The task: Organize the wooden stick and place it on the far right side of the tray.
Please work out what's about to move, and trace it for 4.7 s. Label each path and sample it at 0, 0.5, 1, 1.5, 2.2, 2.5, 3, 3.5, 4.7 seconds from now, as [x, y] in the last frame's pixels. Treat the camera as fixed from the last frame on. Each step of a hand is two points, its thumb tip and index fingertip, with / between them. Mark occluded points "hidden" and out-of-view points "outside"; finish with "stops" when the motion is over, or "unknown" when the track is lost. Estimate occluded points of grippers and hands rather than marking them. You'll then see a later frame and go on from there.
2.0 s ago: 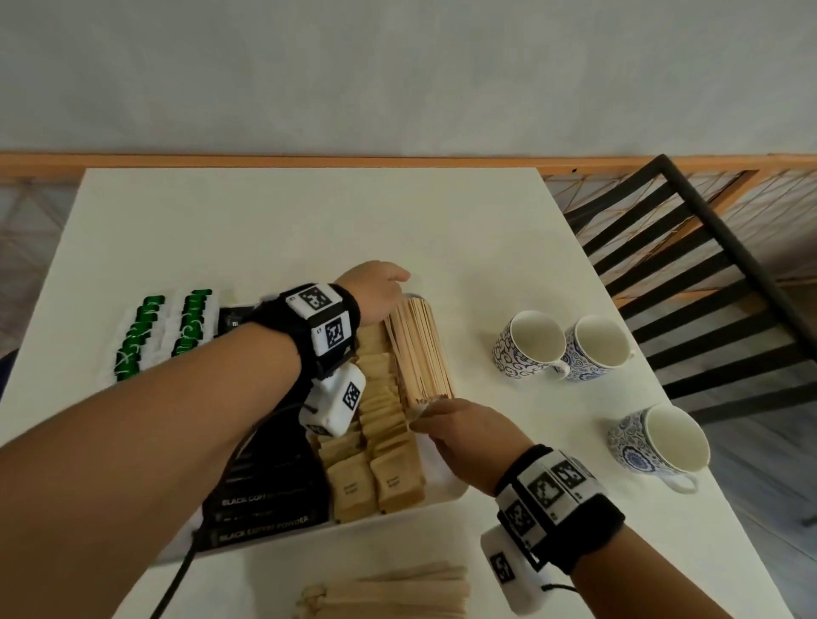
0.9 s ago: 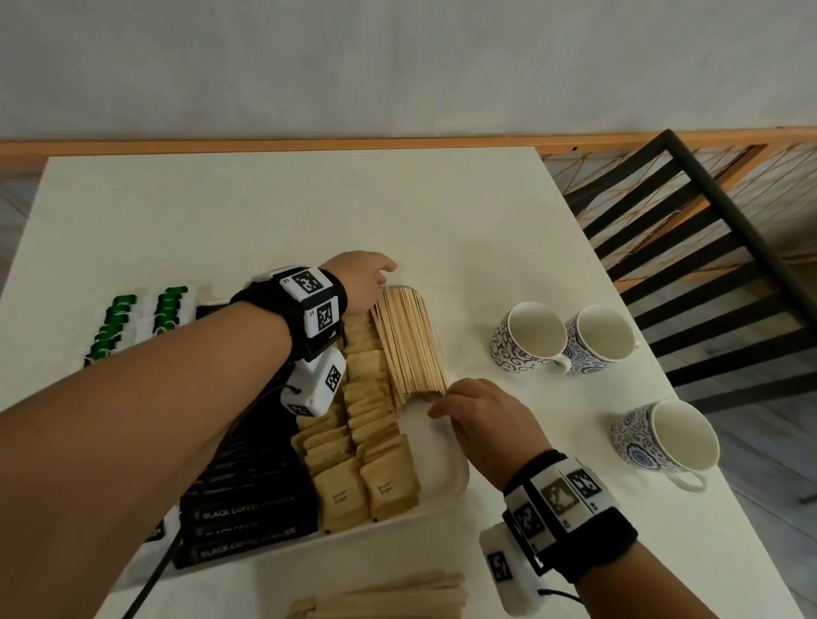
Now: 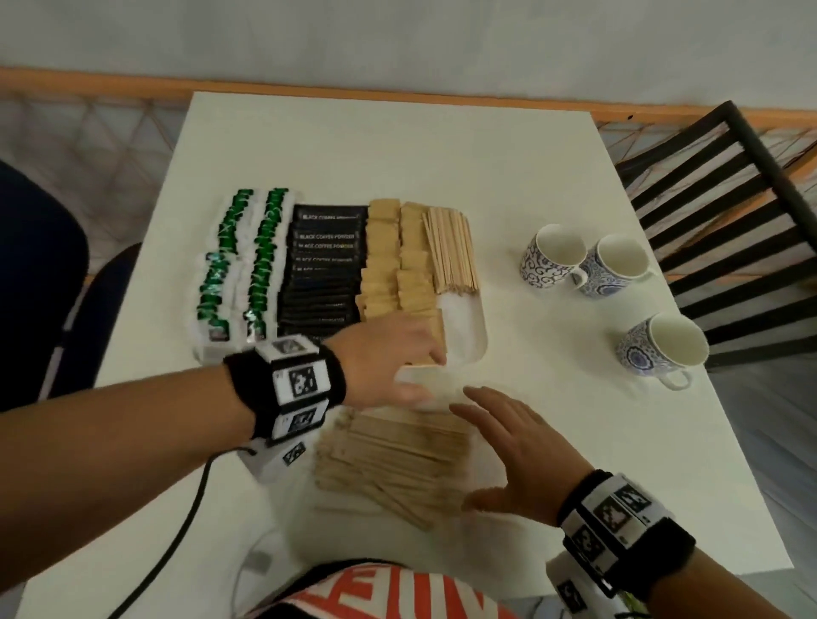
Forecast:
bundle of wooden stir sticks: [396, 461] [414, 443] [401, 427] [400, 406] [395, 396] [397, 400] [401, 410] [402, 409] [399, 353]
left hand: [434, 392]/[449, 356] [381, 520]/[390, 400] [392, 471]/[383, 417] [385, 433]/[375, 400] [388, 427]/[375, 421] [386, 435]/[380, 417] [388, 426]/[382, 406] [385, 421]/[384, 394] [406, 388]/[383, 397]
right hand: [460, 507]/[451, 406] [450, 529]/[450, 415] [411, 496]/[409, 393] [413, 436]/[405, 403] [411, 427]/[402, 398] [414, 423]/[403, 402] [411, 425]/[398, 402] [403, 421]/[395, 399] [382, 314]/[411, 336]

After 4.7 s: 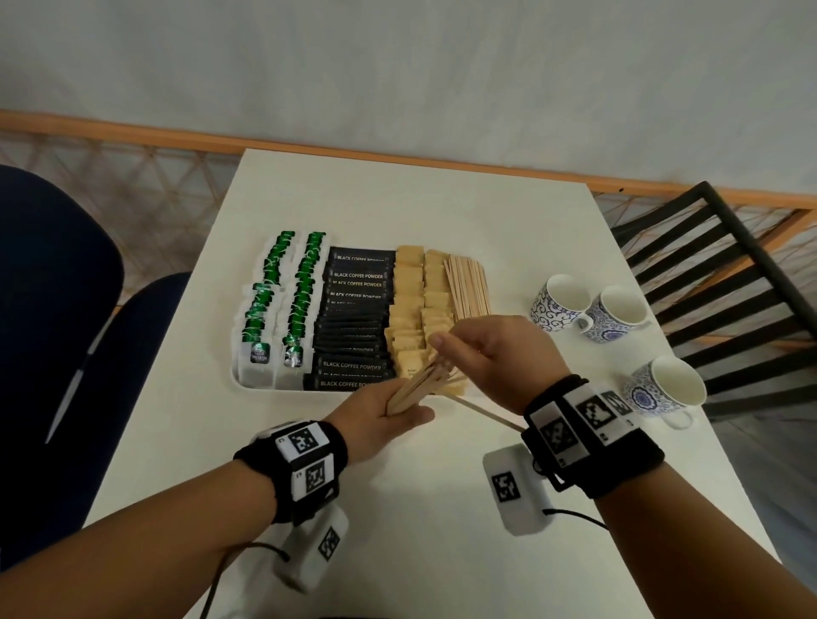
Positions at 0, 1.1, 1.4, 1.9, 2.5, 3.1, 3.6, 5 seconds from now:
bundle of wooden stir sticks: [421, 384] [457, 414] [433, 375] [441, 393] [460, 426] [413, 406] [410, 377] [420, 403]
left hand: [436, 410]/[416, 417] [439, 423]/[444, 410] [435, 389]/[436, 389] [437, 406]/[435, 406] [450, 439]/[442, 442] [419, 440]/[403, 434] [440, 382]/[440, 381] [450, 418]/[439, 406]
right hand: [429, 336]/[446, 360] [508, 417]/[486, 401] [512, 416]/[492, 402] [488, 433]/[487, 424] [473, 448]/[473, 441] [478, 444]/[484, 444] [440, 414]/[442, 421] [414, 385]/[406, 360]

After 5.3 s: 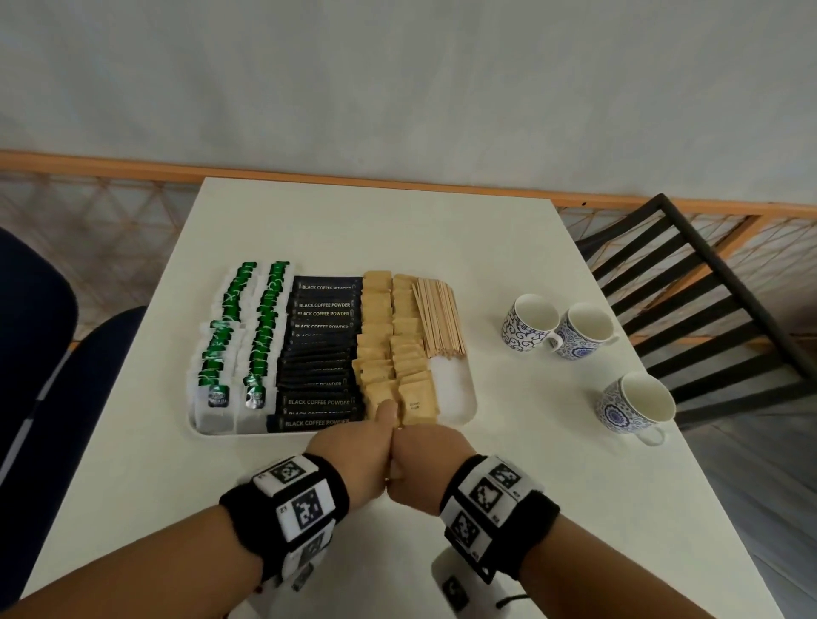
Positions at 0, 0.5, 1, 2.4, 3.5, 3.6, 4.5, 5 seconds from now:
bundle of wooden stir sticks: hidden hidden hidden [453, 357] [450, 379] [452, 377] [430, 374] [430, 374]
left hand: [385, 464]/[396, 408] [453, 430]/[439, 433] [471, 460]/[441, 470] [466, 318]/[473, 321] [437, 330]/[451, 308] [438, 325]/[452, 306] [418, 304]/[435, 295] [411, 312]/[425, 304]
right hand: [389, 470]/[394, 457] [382, 456]/[388, 438] [398, 472]/[399, 466] [430, 366]/[457, 341] [459, 336]/[467, 315] [465, 326]/[465, 312] [451, 325]/[458, 314] [468, 334]/[470, 316]

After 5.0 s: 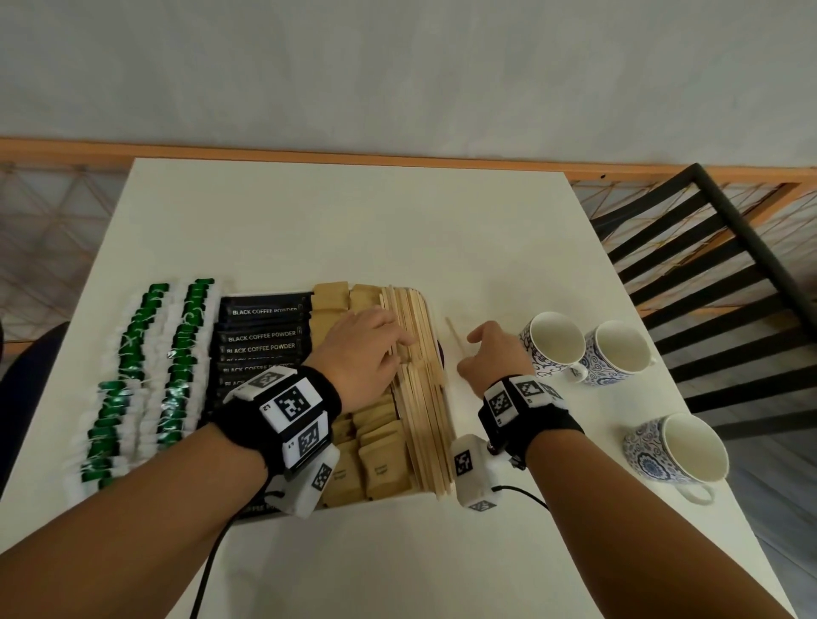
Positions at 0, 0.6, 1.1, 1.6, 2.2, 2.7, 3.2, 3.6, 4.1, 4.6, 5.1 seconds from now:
bundle of wooden stir sticks: [428, 421] [428, 421] [428, 421] [427, 423] [430, 435] [430, 431] [423, 423] [423, 423] [423, 422] [424, 417] [414, 321]
bundle of wooden stir sticks: [408, 322] [408, 322] [408, 322] [408, 322] [408, 322] [408, 322] [408, 322] [408, 322] [407, 322] [408, 317] [402, 247]
white tray of sachets: [274, 392] [274, 392] [274, 392] [274, 392] [274, 392] [274, 392] [274, 392] [274, 392] [278, 397] [278, 392] [291, 300]
single wooden stir stick: [457, 338] [414, 375] hidden hidden hidden hidden hidden hidden hidden hidden hidden
left hand: [399, 349]/[417, 335] [391, 362]/[405, 330] [394, 370]/[412, 348] [398, 372]/[416, 340] [439, 422]/[453, 416] [444, 413]/[455, 407] [180, 363]/[197, 343] [47, 525]/[44, 494] [90, 528]/[92, 496] [91, 522]/[98, 494] [128, 383]/[136, 363]
right hand: [471, 361]/[473, 337] [417, 413]/[409, 391] [446, 524]/[420, 538] [460, 487]/[442, 492] [461, 469]/[453, 441] [468, 463]/[465, 430] [467, 445]/[462, 426] [458, 457]/[450, 437] [458, 457]/[453, 435] [455, 453]/[451, 430] [444, 354]/[440, 341]

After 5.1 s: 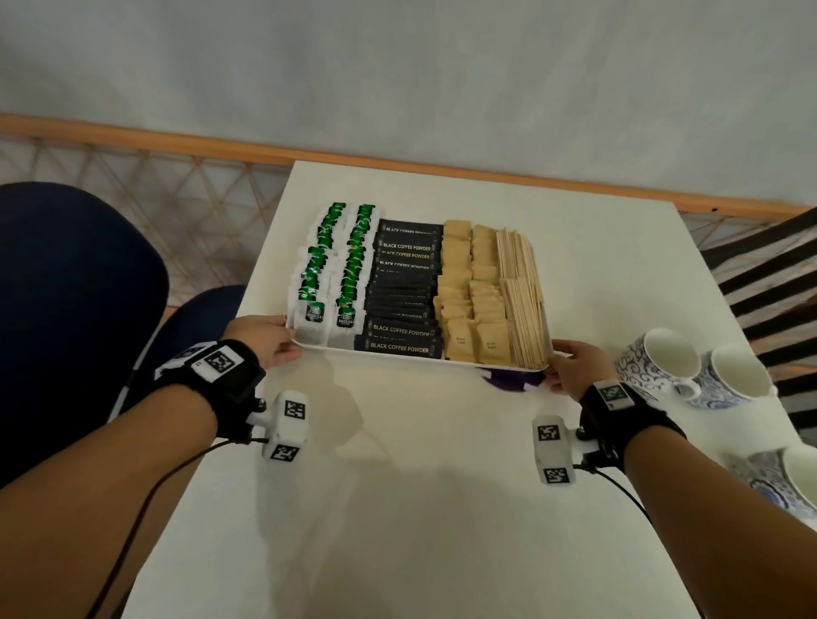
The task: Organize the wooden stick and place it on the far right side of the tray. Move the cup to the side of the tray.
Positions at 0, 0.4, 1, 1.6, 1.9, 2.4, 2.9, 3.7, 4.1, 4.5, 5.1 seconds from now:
bundle of wooden stir sticks: [526, 322] [518, 266] [515, 253] [512, 245] stops
bundle of wooden stir sticks: [514, 255] [511, 210] [508, 199] stops
white tray of sachets: [417, 288] [422, 237] [421, 225] stops
blue and white swirl-patterned cup: [659, 361] [659, 361] [659, 361] [659, 361] [659, 361] [660, 360] [637, 349] [502, 246] [504, 240] [525, 238] [567, 229]
blue and white medallion-patterned cup: [730, 378] [730, 378] [730, 378] [730, 378] [730, 378] [733, 377] [741, 351] [579, 216] [555, 192] stops
left hand: [294, 336]/[295, 322] [312, 276]/[316, 268] [314, 266]/[312, 259] [449, 337]/[433, 316] [601, 374]/[571, 328] [688, 388]/[639, 319] [658, 374]/[630, 320] [518, 271]/[509, 223] [524, 265]/[508, 214] [546, 262]/[530, 214] [589, 253]/[573, 209]
right hand: [550, 356]/[544, 344] [536, 296]/[532, 292] [536, 283]/[527, 281] [581, 307]/[579, 285] [742, 352]/[733, 313] [744, 415]/[723, 339] [741, 381]/[719, 319] [568, 234]/[585, 195] [545, 207]/[563, 172] [575, 206]/[575, 195] [602, 199]/[594, 193]

